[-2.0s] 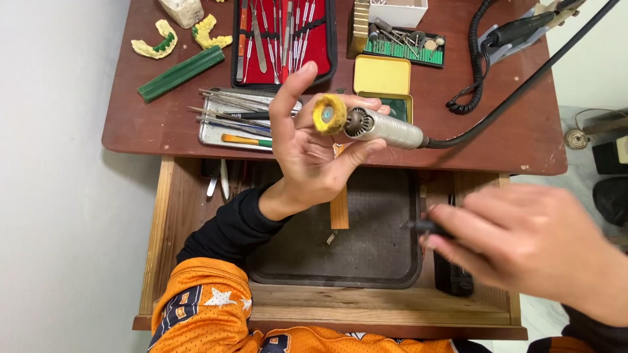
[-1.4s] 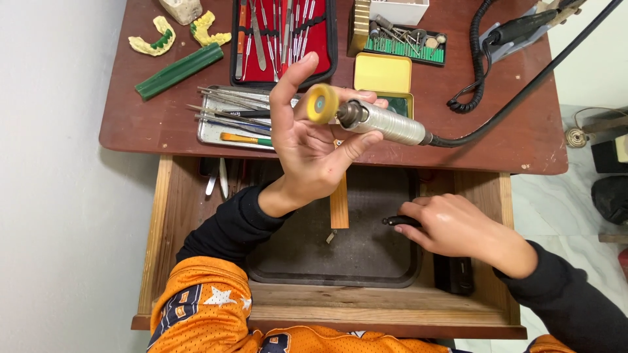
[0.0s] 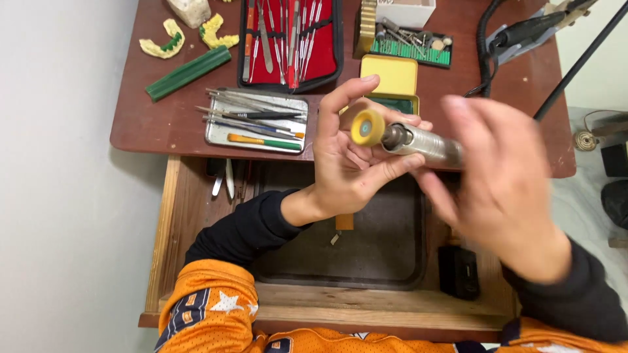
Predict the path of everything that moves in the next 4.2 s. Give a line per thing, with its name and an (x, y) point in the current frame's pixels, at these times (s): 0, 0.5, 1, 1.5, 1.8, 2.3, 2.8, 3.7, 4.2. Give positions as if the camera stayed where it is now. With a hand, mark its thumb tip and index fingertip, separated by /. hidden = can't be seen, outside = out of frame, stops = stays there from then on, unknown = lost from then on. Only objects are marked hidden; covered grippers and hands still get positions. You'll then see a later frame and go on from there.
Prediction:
silver rotary handpiece with yellow buffing wheel: (412, 141) (448, 89) (427, 100) (414, 112) (409, 111) (405, 114) (416, 106) (409, 104) (426, 92)
white polishing compound block: (189, 11) (189, 5) outside (351, 102) (346, 110) (348, 106) (345, 102) (356, 106) (355, 106)
left hand: (416, 160)/(374, 84) outside (189, 7)/outside (341, 137)/(353, 54) (347, 147)/(350, 61) (340, 143)/(351, 61) (343, 139)/(348, 61) (363, 127)/(355, 67) (360, 129)/(354, 63)
right hand: (423, 164)/(454, 102) (434, 106)/(450, 79) (415, 117)/(425, 84) (371, 139)/(428, 114) (370, 131)/(426, 114) (379, 131)/(420, 110) (379, 123)/(437, 113) (380, 121)/(429, 110) (387, 114)/(445, 99)

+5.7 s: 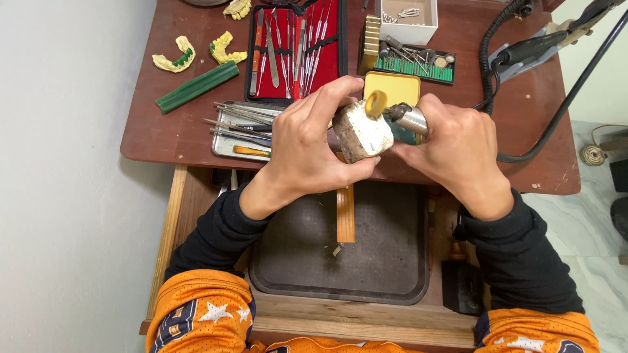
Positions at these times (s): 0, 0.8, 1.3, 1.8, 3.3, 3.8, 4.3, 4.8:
silver rotary handpiece with yellow buffing wheel: (413, 120) (442, 119) (435, 115) (431, 140) (427, 173) stops
white polishing compound block: (362, 131) (214, 28) (201, 22) stops
small silver dental grill: (344, 181) (344, 181) (344, 181) (344, 181) (375, 167) (377, 180) stops
left hand: (373, 151)/(360, 87) (238, 47)/(188, 8) (203, 25)/(181, 8) (294, 127)/(320, 115) (379, 187)/(365, 154) (378, 200)/(370, 176) (378, 196)/(369, 181) (375, 196)/(367, 170)
right hand: (397, 138)/(433, 126) (398, 133)/(445, 124) (418, 125)/(431, 96) (397, 164)/(421, 123) (372, 177)/(429, 171) (369, 199)/(428, 173) (378, 183)/(416, 163) (370, 189)/(430, 175)

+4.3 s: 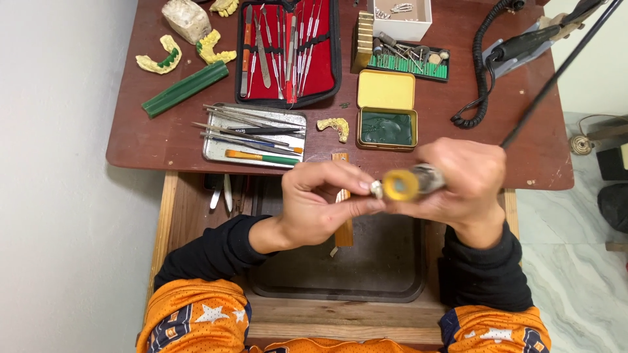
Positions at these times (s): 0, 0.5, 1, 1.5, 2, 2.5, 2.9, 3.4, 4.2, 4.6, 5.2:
silver rotary handpiece with yellow buffing wheel: (428, 178) (426, 181) (420, 180) (420, 180) (431, 164) (421, 172) (416, 177) (419, 174) (422, 174) (421, 177) (418, 178)
small silver dental grill: (376, 188) (375, 185) (372, 187) (371, 188) (368, 180) (370, 175) (370, 182) (371, 182) (375, 187) (377, 189) hidden
left hand: (378, 205)/(369, 190) (375, 205)/(366, 178) (373, 205)/(367, 183) (375, 206)/(371, 180) (373, 196)/(358, 158) (374, 194)/(363, 167) (369, 196)/(365, 172) (373, 200)/(367, 178) (376, 194)/(372, 177) (373, 198)/(371, 188) (376, 199)/(373, 191)
right hand: (377, 190)/(415, 168) (369, 196)/(429, 181) (361, 204)/(431, 182) (367, 193)/(416, 175) (370, 181)/(424, 161) (368, 180)/(418, 170) (366, 186)/(415, 175) (365, 186)/(416, 173) (371, 183)/(420, 171) (375, 177)/(420, 175) (385, 175)/(419, 178)

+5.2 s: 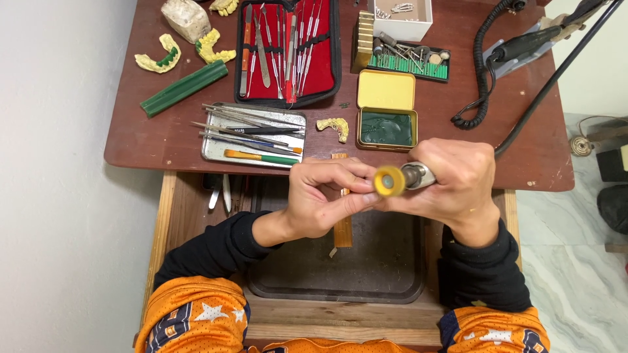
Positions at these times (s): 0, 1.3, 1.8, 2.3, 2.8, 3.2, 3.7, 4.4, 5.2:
silver rotary handpiece with yellow buffing wheel: (418, 176) (420, 173) (425, 168) (419, 156) (416, 157) (416, 156) (415, 155) (407, 157) (408, 162)
small silver dental grill: hidden hidden (373, 172) (338, 138) (335, 139) (336, 145) (325, 135) hidden hidden
left hand: (376, 198)/(373, 189) (372, 193)/(369, 183) (368, 187)/(364, 174) (345, 147)/(332, 120) (345, 150)/(337, 125) (348, 155)/(338, 133) (326, 138)/(339, 129) (377, 174)/(379, 131) (375, 176)/(376, 142)
right hand: (385, 174)/(419, 177) (370, 175)/(416, 170) (372, 178)/(422, 169) (385, 157)/(430, 158) (394, 163)/(414, 149) (396, 166)/(412, 148) (398, 164)/(413, 146) (390, 169)/(406, 149) (389, 175)/(410, 157)

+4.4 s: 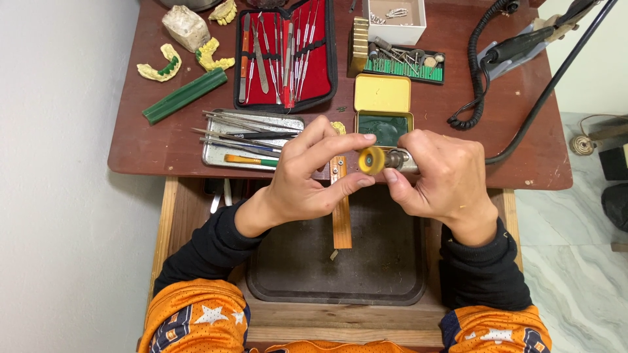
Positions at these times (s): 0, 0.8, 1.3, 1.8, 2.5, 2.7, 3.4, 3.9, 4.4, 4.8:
silver rotary handpiece with yellow buffing wheel: (402, 160) (402, 165) (401, 172) (404, 181) (412, 168) (410, 142) (412, 169) (408, 172) stops
small silver dental grill: hidden hidden hidden (318, 154) (336, 140) (348, 133) (364, 167) (365, 177) hidden hidden
left hand: (371, 177)/(372, 135) (370, 179)/(370, 145) (365, 194)/(367, 148) (365, 204)/(366, 172) (332, 145)/(350, 126) (352, 139)/(361, 116) (368, 178)/(357, 158) (372, 188)/(353, 179) (374, 191)/(355, 186) (377, 195)/(356, 186)
right hand: (385, 172)/(401, 152) (384, 177)/(405, 160) (382, 185)/(401, 168) (384, 198)/(397, 176) (396, 189)/(405, 149) (400, 154)/(404, 120) (361, 184)/(407, 163) (361, 190)/(404, 167) (361, 195)/(407, 169) (363, 197)/(410, 172)

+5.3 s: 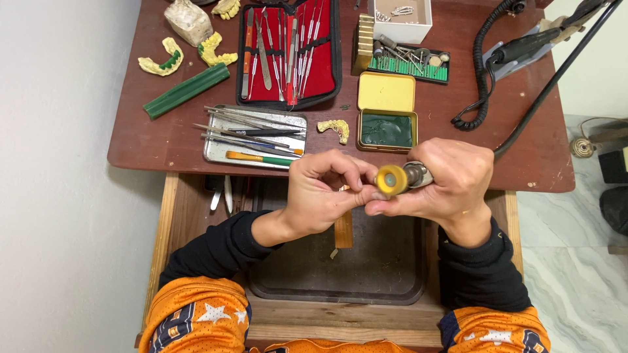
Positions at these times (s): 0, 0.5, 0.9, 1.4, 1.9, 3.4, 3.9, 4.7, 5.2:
silver rotary handpiece with yellow buffing wheel: (419, 176) (416, 177) (420, 177) (423, 178) (431, 181) (425, 180) (423, 181) (430, 177) (423, 177)
left hand: (383, 194)/(360, 188) (384, 196)/(362, 187) (384, 197)/(362, 190) (383, 202)/(362, 192) (383, 206)/(363, 183) (379, 198)/(352, 192) (378, 199)/(351, 195) (377, 195)/(357, 186) (378, 197)/(371, 182)
right hand: (367, 196)/(415, 171) (366, 201)/(412, 174) (369, 200)/(417, 173) (367, 206)/(419, 175) (372, 213)/(425, 176) (371, 207)/(421, 176) (369, 205)/(419, 176) (370, 199)/(424, 174) (372, 198)/(418, 172)

